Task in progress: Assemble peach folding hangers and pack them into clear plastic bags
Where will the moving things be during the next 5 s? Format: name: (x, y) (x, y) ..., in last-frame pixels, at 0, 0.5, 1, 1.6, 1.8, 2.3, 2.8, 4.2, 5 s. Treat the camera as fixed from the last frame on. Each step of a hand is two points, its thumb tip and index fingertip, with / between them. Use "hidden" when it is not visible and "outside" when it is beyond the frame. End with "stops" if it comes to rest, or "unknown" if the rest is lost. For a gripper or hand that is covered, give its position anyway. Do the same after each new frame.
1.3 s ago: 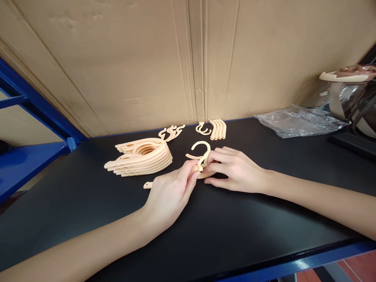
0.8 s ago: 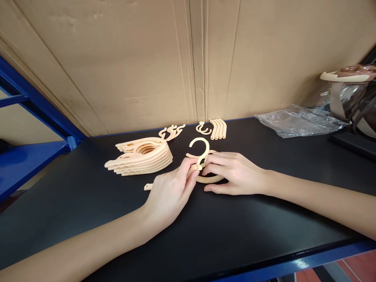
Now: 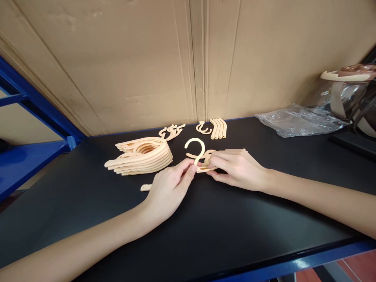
peach hanger hook: (201, 144) (203, 144) (205, 146) (205, 147) (205, 147) (204, 146) (207, 149) (214, 149) (214, 153)
peach hanger arm: (170, 180) (170, 180) (170, 180) (169, 181) (168, 181) (164, 185) (166, 184) (218, 167) (220, 167)
peach hanger arm: (220, 163) (220, 162) (221, 164) (223, 171) (223, 171) (222, 171) (221, 168) (213, 142) (211, 148)
peach hanger extension piece: (196, 157) (196, 157) (196, 157) (196, 157) (196, 157) (196, 157) (196, 157) (196, 157) (194, 166)
peach hanger extension piece: hidden hidden (206, 164) (206, 164) (206, 164) (206, 164) (206, 164) (206, 164) (205, 177)
left hand: (196, 165)/(194, 179) (197, 166)/(200, 174) (200, 170)/(202, 172) (199, 167)/(198, 176) (199, 167)/(199, 177) (199, 181)/(199, 174) (200, 179)/(199, 173) (210, 186)/(212, 164) (201, 185)/(195, 183)
right hand: (212, 168)/(212, 171) (211, 167)/(217, 171) (211, 171)/(215, 173) (211, 178)/(209, 177) (211, 178)/(211, 178) (211, 177)/(207, 177) (211, 177)/(207, 178) (231, 149)/(219, 154) (225, 149)/(220, 157)

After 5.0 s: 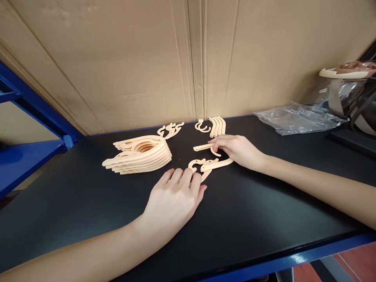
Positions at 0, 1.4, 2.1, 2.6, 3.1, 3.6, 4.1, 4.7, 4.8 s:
peach hanger extension piece: (193, 164) (195, 165) (190, 164) (180, 168) stops
peach hanger extension piece: (204, 175) (196, 175) (200, 165) (198, 190) (201, 204) (206, 204) (220, 197) (196, 177) (196, 178)
left hand: (200, 182)/(194, 180) (192, 179)/(194, 180) (182, 171)/(191, 168) (184, 173)/(194, 174) (217, 219)/(195, 193) (218, 216)/(201, 196) (203, 201)/(215, 194) (196, 177)/(193, 179) (195, 177)/(193, 181)
right hand: (224, 147)/(219, 155) (210, 177)/(215, 168) (214, 171)/(219, 173) (210, 181)/(220, 172) (209, 180)/(218, 170) (209, 178)/(217, 170) stops

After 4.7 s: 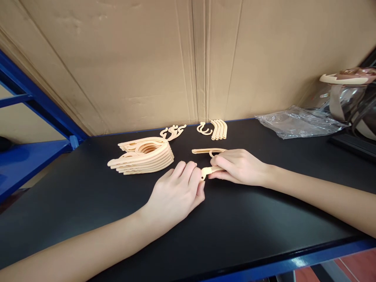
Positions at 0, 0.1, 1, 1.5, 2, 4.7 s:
peach hanger extension piece: (199, 179) (199, 179) (197, 184) (196, 183) (196, 183) (188, 188)
left hand: (199, 179)/(196, 181) (198, 178)/(196, 182) (204, 179)/(197, 187) (209, 181)/(195, 184) (209, 180)/(192, 187) (208, 229)/(207, 227)

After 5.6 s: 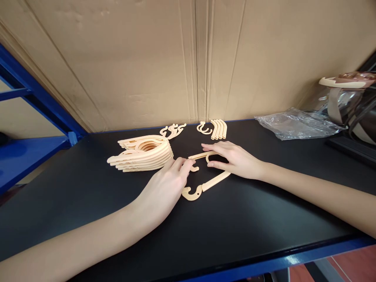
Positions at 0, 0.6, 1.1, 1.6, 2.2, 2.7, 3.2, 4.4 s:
peach hanger hook: (207, 158) (214, 159) (219, 160) (219, 170) (219, 173) (220, 174) (220, 172) (220, 176)
peach hanger arm: (207, 154) (212, 160) (213, 153) (213, 156) (213, 158) (214, 159) (214, 158) (217, 165)
peach hanger extension piece: (183, 172) (182, 170) (183, 169) (181, 169) (183, 168) (185, 165) (184, 163) (185, 169)
peach hanger extension piece: (186, 193) (189, 183) (190, 183) (188, 185) (188, 186) (190, 186) (186, 183) (186, 189)
left hand: (180, 175)/(193, 165) (192, 169)/(195, 165) (192, 169)/(194, 163) (192, 163)/(188, 173) (193, 167)/(189, 170) (196, 172)/(193, 168) (197, 163)/(197, 167) (201, 172)/(201, 169)
right hand: (208, 165)/(201, 147) (209, 162)/(209, 164) (212, 165)/(206, 153) (211, 158)/(205, 158) (211, 162)/(204, 158) (212, 164)/(209, 165) (210, 161)/(210, 163) (209, 166)/(207, 169)

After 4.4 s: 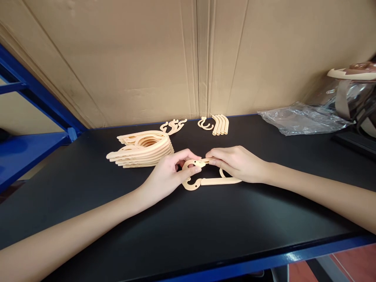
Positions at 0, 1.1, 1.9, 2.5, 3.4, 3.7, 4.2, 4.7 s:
left hand: (202, 168)/(202, 165) (202, 164)/(203, 158) (203, 168)/(205, 162) (202, 170)/(206, 164) (203, 170)/(204, 165) (203, 171)/(204, 166) (203, 170)/(204, 167) (204, 170)/(200, 168)
right hand: (210, 162)/(208, 165) (211, 160)/(207, 164) (216, 164)/(208, 166) (218, 163)/(209, 168) (211, 165)/(210, 168) (213, 164)/(210, 169) (214, 164)/(209, 170) (209, 166)/(209, 170)

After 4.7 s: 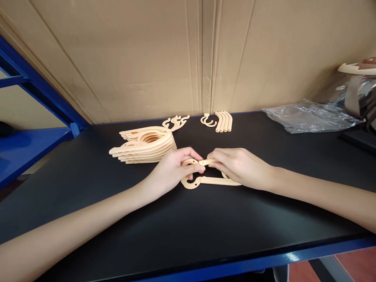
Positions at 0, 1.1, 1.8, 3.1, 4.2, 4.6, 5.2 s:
peach hanger hook: (224, 175) hidden (230, 153) (238, 159) (237, 158) (234, 162) (226, 168)
peach hanger arm: (221, 181) (225, 173) (232, 166) (228, 181) (232, 188) (236, 202) (231, 197)
peach hanger arm: (219, 161) (222, 154) (232, 138) (232, 142) (232, 146) (232, 149) (231, 143)
peach hanger extension piece: (184, 164) hidden (197, 134) (221, 150) (228, 157) stops
peach hanger extension piece: (186, 184) (192, 171) (190, 154) (210, 175) (218, 179) (224, 195) (222, 193)
left hand: (208, 167)/(203, 165) (203, 166)/(206, 163) (205, 172)/(207, 159) (214, 187)/(217, 175) (202, 177)/(228, 170) (207, 192)/(230, 180) (220, 209)/(230, 195)
right hand: (213, 163)/(212, 166) (216, 159)/(216, 161) (223, 140)/(223, 144) (223, 143)/(220, 133) (221, 138)/(214, 135) (220, 141)/(212, 138) (214, 149)/(214, 132)

